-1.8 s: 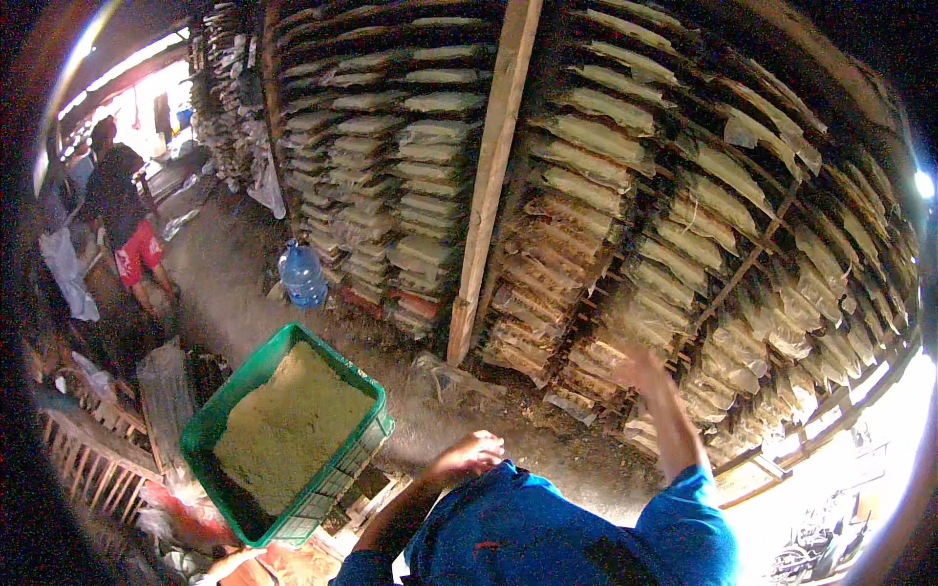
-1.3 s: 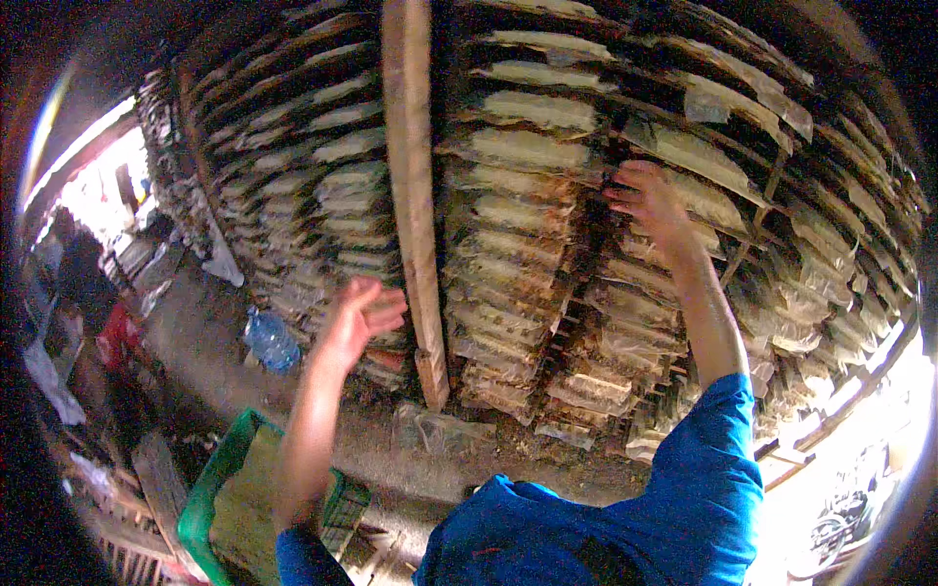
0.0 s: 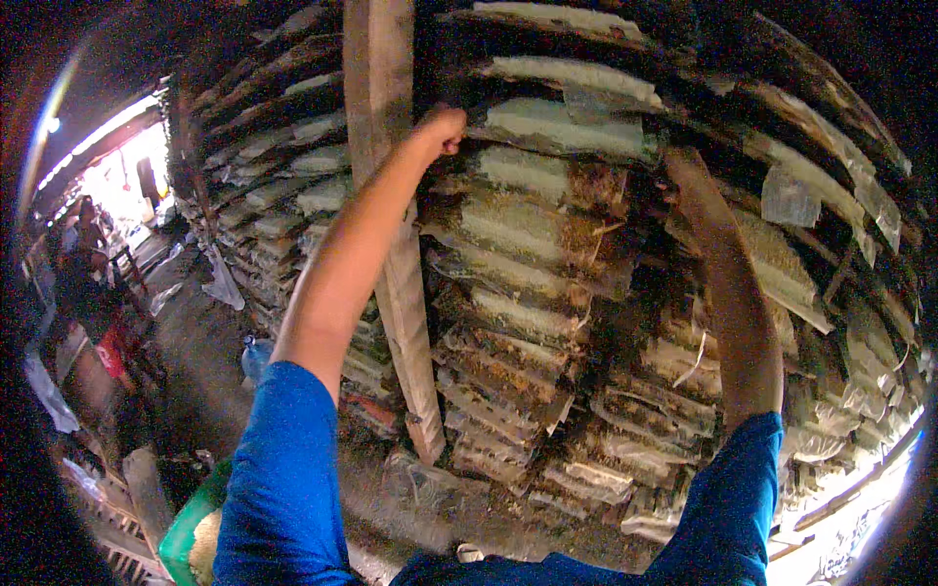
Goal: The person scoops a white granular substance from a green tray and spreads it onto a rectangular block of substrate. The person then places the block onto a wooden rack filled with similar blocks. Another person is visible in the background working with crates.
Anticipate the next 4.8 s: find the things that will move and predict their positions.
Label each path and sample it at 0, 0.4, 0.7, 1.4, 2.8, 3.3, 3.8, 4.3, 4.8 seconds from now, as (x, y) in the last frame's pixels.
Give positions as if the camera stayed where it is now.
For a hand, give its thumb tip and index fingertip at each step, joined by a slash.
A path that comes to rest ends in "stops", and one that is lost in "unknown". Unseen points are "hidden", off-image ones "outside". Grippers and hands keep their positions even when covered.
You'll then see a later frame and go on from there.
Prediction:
rectangular substrate block on plastic-lined tray: (564, 129) (573, 131) (572, 134) hidden (277, 525) (273, 517) (289, 507) (243, 515) (243, 515)
left hand: (462, 115)/(462, 122) (465, 114)/(464, 116) (456, 133)/(451, 140) (448, 201)/(442, 197) outside outside outside stops
right hand: (669, 154)/(673, 147) (684, 158)/(683, 156) (692, 162)/(692, 148) (617, 398)/(636, 344) (358, 514)/(362, 495) (347, 509)/(338, 501) (346, 507)/(352, 503) (234, 572)/(221, 557) outside

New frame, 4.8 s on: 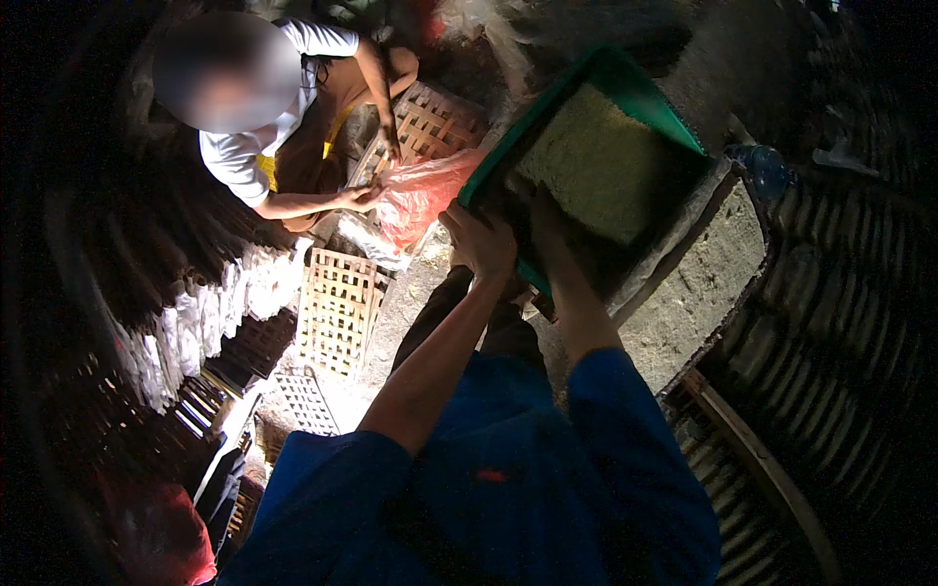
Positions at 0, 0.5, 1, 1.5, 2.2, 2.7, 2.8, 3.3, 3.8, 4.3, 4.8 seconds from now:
handful of white granules: hidden hidden (564, 219) (599, 223) (729, 300) (764, 383) (775, 391) (762, 397) (757, 416) (734, 385) (736, 387)
left hand: (486, 208)/(464, 204) (486, 211)/(461, 201) (488, 211)/(463, 200) (489, 206)/(459, 198) (504, 197)/(458, 192) (502, 195)/(447, 201) (505, 204)/(452, 205) (508, 203)/(460, 200) (496, 195)/(445, 193) (503, 197)/(453, 195) (489, 185)/(457, 175)
right hand: (530, 188)/(525, 180) (524, 196)/(512, 195) (568, 217)/(557, 205) (618, 214)/(609, 202) (755, 301)/(743, 280) (762, 378)/(782, 364) (770, 384)/(786, 367) (757, 392)/(770, 377) (760, 419)/(766, 395) (742, 383)/(743, 364) (748, 386)/(758, 365)

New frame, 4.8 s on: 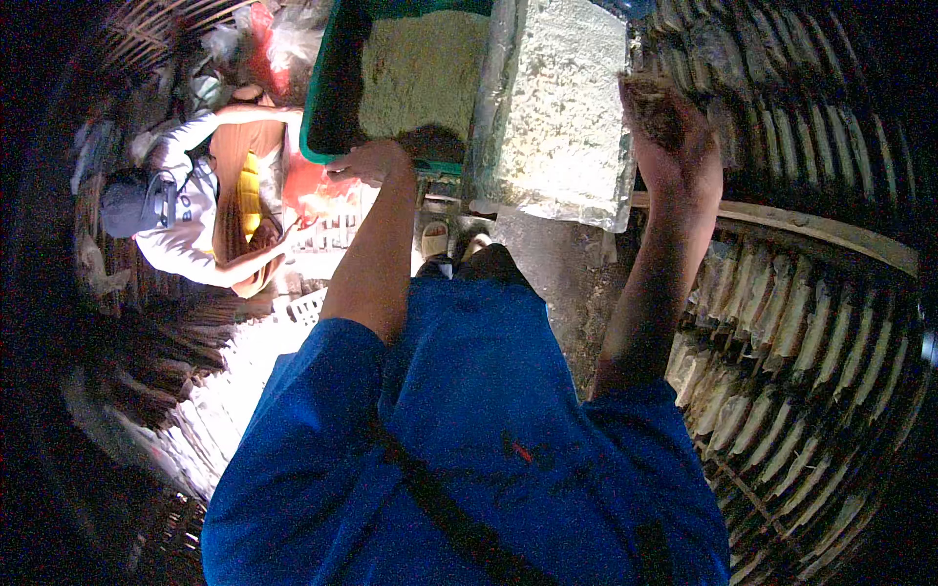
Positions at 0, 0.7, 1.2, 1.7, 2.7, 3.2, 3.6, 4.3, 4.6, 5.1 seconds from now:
handful of white granules: (652, 111) (650, 157) (630, 162) (667, 190) (710, 215) (723, 131) (705, 125) (705, 136) (682, 184) (718, 111)
left hand: (363, 145)/(332, 154) (366, 144)/(331, 156) (358, 143)/(334, 159) (383, 146)/(358, 150) (374, 139)/(350, 145) (362, 135)/(330, 143) (379, 139)/(340, 156) (374, 145)/(338, 156) (361, 151)/(328, 162) (365, 147)/(328, 163)
right hand: (657, 97)/(653, 75) (676, 145)/(671, 122) (656, 153)/(652, 128) (686, 179)/(677, 158) (729, 206)/(713, 178) (738, 118)/(721, 93) (715, 116)/(702, 96) (721, 135)/(707, 111) (704, 174)/(684, 153) (752, 117)/(724, 87)

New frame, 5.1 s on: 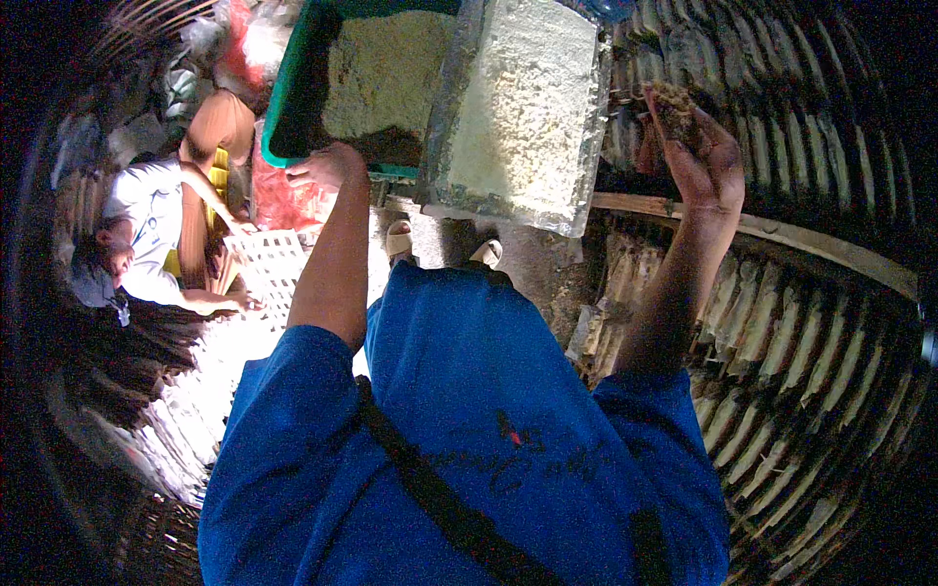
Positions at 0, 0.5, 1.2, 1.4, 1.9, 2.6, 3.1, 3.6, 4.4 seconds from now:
handful of white granules: (674, 114) (653, 25) (684, 18) (681, 39) (675, 89) (684, 107) (684, 39) outside outside
left hand: (324, 151)/(288, 168) (317, 155)/(280, 174) (314, 156)/(280, 177) (318, 153)/(285, 173) (331, 143)/(284, 173) (323, 153)/(284, 169) (326, 151)/(289, 172) (307, 168)/(276, 184) (312, 171)/(281, 183)
right hand: (711, 120)/(683, 90) (671, 48)/(658, 24) (697, 19)/(676, 0) (709, 48)/(691, 25) (698, 98)/(681, 72) (702, 104)/(683, 81) (714, 73)/(690, 34) outside outside

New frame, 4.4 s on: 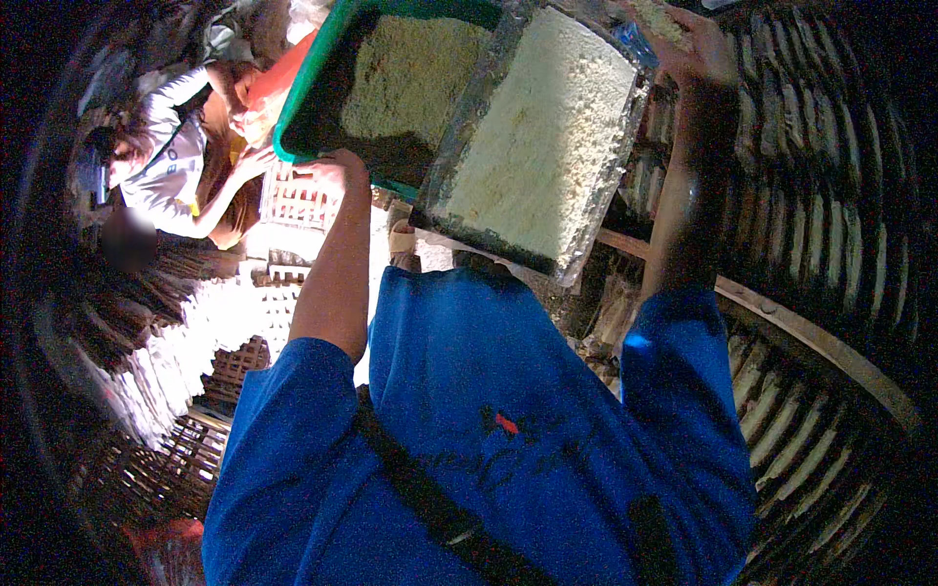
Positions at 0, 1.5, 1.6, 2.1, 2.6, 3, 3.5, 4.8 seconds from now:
handful of white granules: (660, 22) (637, 156) (617, 155) (578, 203) (542, 215) (570, 247) (618, 244) (693, 82)
left hand: (330, 159)/(296, 165) (363, 139)/(318, 156) (351, 145)/(310, 153) (350, 142)/(307, 157) (351, 145)/(306, 158) (356, 139)/(310, 155) (349, 145)/(309, 152) (336, 144)/(303, 156)
right hand: outside/(650, 6) (661, 159)/(650, 133) (626, 153)/(624, 133) (593, 193)/(583, 173) (525, 217)/(545, 197) (589, 249)/(576, 225) (656, 262)/(631, 226) (683, 71)/(688, 69)

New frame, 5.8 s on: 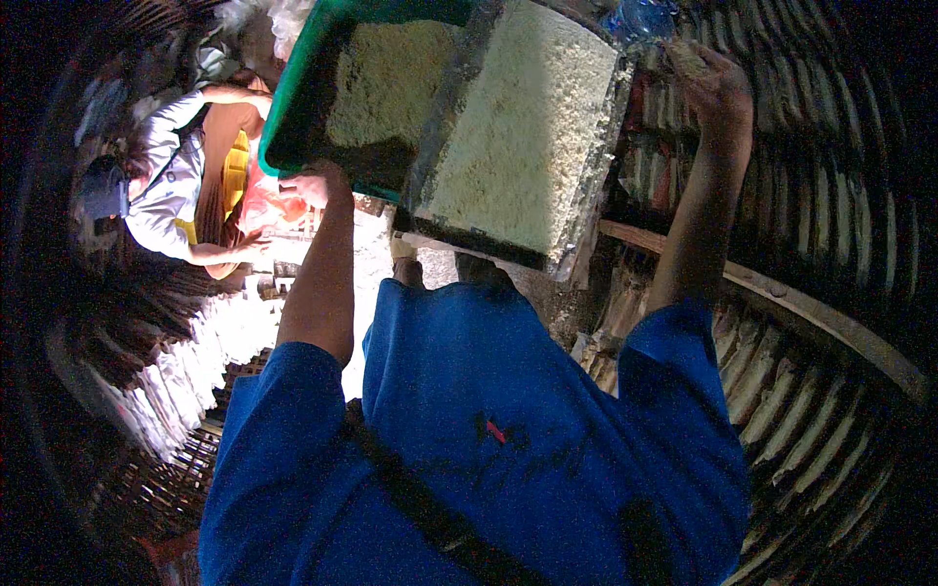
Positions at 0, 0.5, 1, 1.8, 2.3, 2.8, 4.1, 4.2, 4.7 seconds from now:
handful of white granules: (689, 62) (675, 94) (659, 148) hidden hidden hidden hidden hidden hidden
handful of white granules: hidden hidden hidden hidden hidden hidden (569, 87) (581, 94) (639, 43)
right hand: (743, 90)/(694, 45) (716, 104)/(688, 67) (676, 141)/(666, 126) (654, 223)/(643, 197) (536, 134)/(565, 111) (350, 152)/(343, 119) (546, 78)/(550, 59) (571, 89)/(579, 72) (611, 23)/(622, 3)

